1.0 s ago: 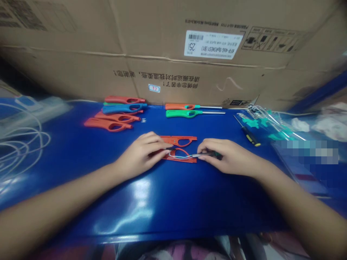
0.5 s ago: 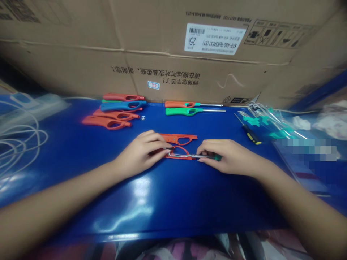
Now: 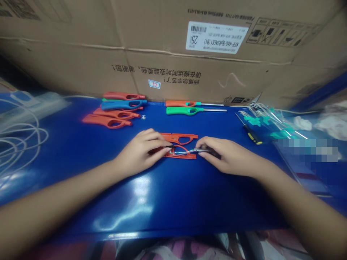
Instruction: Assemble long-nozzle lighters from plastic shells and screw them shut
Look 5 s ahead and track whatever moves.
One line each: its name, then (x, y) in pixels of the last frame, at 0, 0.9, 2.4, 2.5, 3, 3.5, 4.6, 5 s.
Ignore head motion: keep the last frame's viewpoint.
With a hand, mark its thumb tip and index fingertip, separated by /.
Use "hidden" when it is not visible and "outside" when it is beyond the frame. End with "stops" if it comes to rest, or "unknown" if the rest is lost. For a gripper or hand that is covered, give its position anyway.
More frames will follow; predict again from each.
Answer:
metal nozzle with green collar and wires: (206, 151) (203, 158) (201, 158) (200, 158) (205, 160) stops
left hand: (169, 150)/(173, 148) (169, 151)/(174, 149) (168, 156)/(179, 148) (168, 156)/(178, 148) (169, 156)/(176, 150) (172, 160)/(177, 153) (175, 162)/(179, 153) (173, 161)/(179, 155)
right hand: (202, 154)/(197, 152) (200, 162)/(194, 161) (194, 161)/(191, 158) (193, 161)/(190, 160) (198, 162)/(195, 162) (194, 159)/(195, 159) (191, 163)/(187, 156) (197, 160)/(190, 156)

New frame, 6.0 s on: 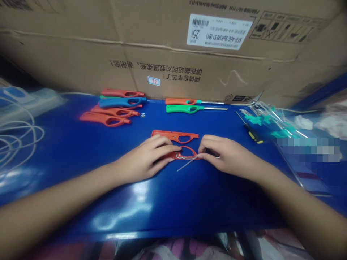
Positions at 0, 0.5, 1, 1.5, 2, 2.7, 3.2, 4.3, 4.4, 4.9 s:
left hand: (172, 159)/(182, 152) (172, 160)/(182, 158) (171, 161)/(182, 160) stops
right hand: (199, 154)/(202, 156) (191, 159)/(193, 159) (193, 160)/(191, 161) (194, 161)/(189, 162) (198, 162)/(193, 163) (196, 164)/(190, 163) (193, 166)/(184, 162) (194, 168)/(186, 165) (194, 168)/(187, 167) (194, 171)/(184, 166)

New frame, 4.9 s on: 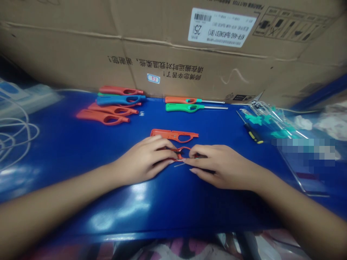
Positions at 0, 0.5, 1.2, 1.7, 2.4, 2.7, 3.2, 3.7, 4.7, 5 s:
green plastic trigger: hidden hidden hidden (248, 117) (217, 131) (218, 132) (214, 131) (203, 138) (190, 153) (188, 155)
left hand: (172, 161)/(179, 160) (172, 161)/(179, 161) (171, 161)/(180, 159) (170, 160)/(179, 159) (171, 160)/(178, 157) (170, 160)/(179, 158) (170, 159)/(178, 157) (170, 159)/(177, 153) (172, 161)/(180, 155) (172, 161)/(181, 155)
right hand: (194, 171)/(183, 166) (196, 169)/(188, 167) (263, 121)/(261, 113) (250, 117)/(251, 120) (212, 136)/(219, 133) (217, 136)/(216, 136) (208, 136)/(204, 133) (209, 139)/(208, 138) (198, 157)/(200, 159) (195, 160)/(197, 160)

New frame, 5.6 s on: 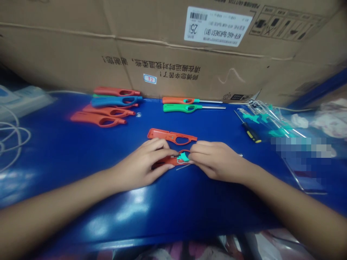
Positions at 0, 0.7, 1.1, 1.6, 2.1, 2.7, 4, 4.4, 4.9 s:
left hand: (172, 165)/(179, 157) (171, 165)/(179, 157) (171, 165)/(179, 158) (172, 166)/(184, 160) (172, 168)/(186, 160) (174, 171)/(187, 162) (169, 170)/(184, 164) stops
right hand: (192, 161)/(193, 163) (196, 162)/(191, 165) (193, 162)/(192, 166) (194, 164)/(192, 165) (196, 161)/(196, 165) (198, 165)/(194, 166) (199, 174)/(194, 174) (198, 174)/(196, 174) (231, 120)/(228, 122)

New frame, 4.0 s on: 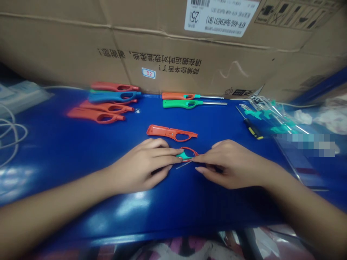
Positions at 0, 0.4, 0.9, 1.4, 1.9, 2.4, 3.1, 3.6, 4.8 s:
red lighter shell half: (178, 155) (178, 155) (179, 156) (178, 156) (178, 157) (177, 157) (176, 158) (165, 158) (162, 159)
clear lighter fuel tank: hidden hidden hidden hidden hidden (252, 109) (256, 98) (178, 149) (168, 158)
left hand: (169, 167)/(184, 161) (168, 166)/(184, 162) (168, 166)/(185, 161) (167, 166)/(184, 163) (167, 166)/(183, 162) (167, 166)/(184, 162) (169, 164)/(185, 157) (175, 156)/(182, 150) (174, 162)/(172, 157)
right hand: (199, 170)/(194, 171) (198, 171)/(196, 171) (233, 116)/(229, 118) (256, 110)/(257, 106) (254, 111)/(250, 110) (252, 112)/(253, 110) (254, 102)/(255, 100) (185, 155)/(184, 153) (190, 167)/(184, 165)

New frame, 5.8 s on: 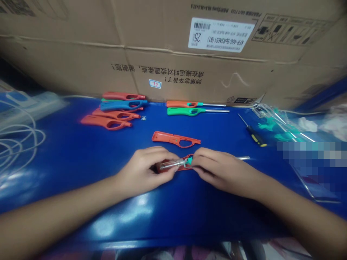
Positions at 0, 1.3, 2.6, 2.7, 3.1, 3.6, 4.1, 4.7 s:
right hand: (197, 170)/(191, 171) (193, 164)/(190, 165) stops

